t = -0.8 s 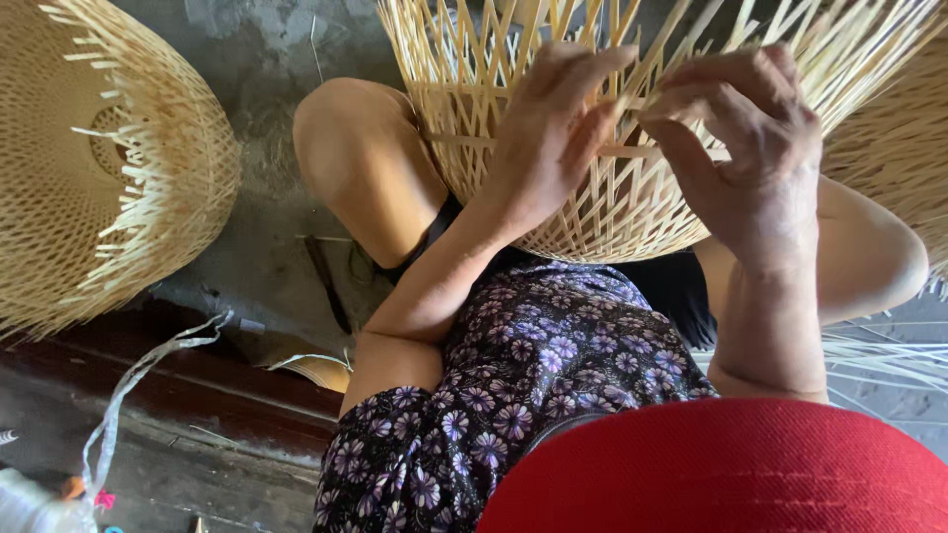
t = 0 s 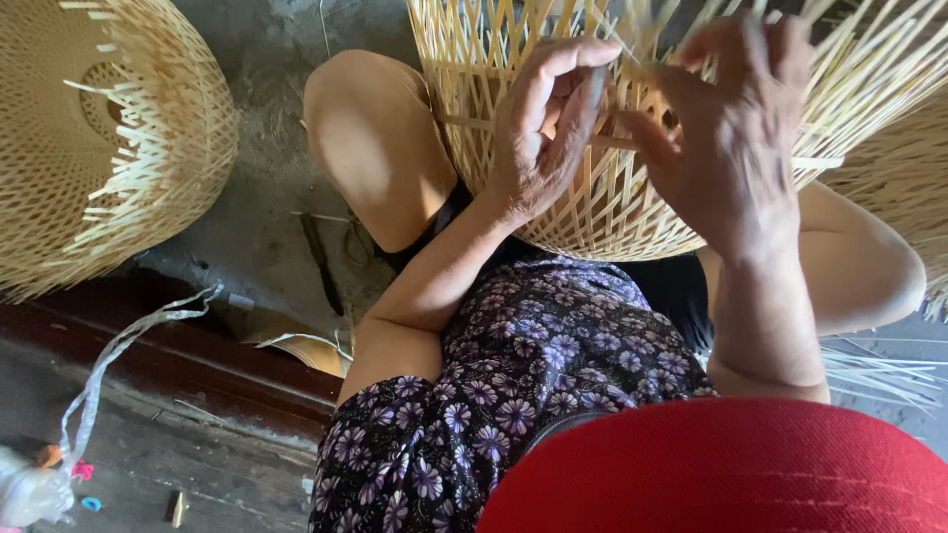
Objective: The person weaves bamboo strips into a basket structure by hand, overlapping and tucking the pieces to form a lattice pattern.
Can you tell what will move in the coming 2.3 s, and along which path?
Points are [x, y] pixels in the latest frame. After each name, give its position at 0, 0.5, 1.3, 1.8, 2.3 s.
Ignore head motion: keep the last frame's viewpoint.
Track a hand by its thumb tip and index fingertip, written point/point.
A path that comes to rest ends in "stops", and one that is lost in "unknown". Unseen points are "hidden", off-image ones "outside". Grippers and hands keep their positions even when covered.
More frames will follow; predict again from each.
unfinished open-lattice bamboo basket: [622, 126] [609, 135] [616, 145] [624, 141] outside
left hand: [589, 90]/[597, 56] [588, 92]/[587, 69] [446, 85]/[408, 43] [399, 76]/[413, 43] outside
right hand: [626, 133]/[665, 98] [637, 131]/[673, 110] [769, 148]/[787, 142] [749, 122]/[728, 118] outside

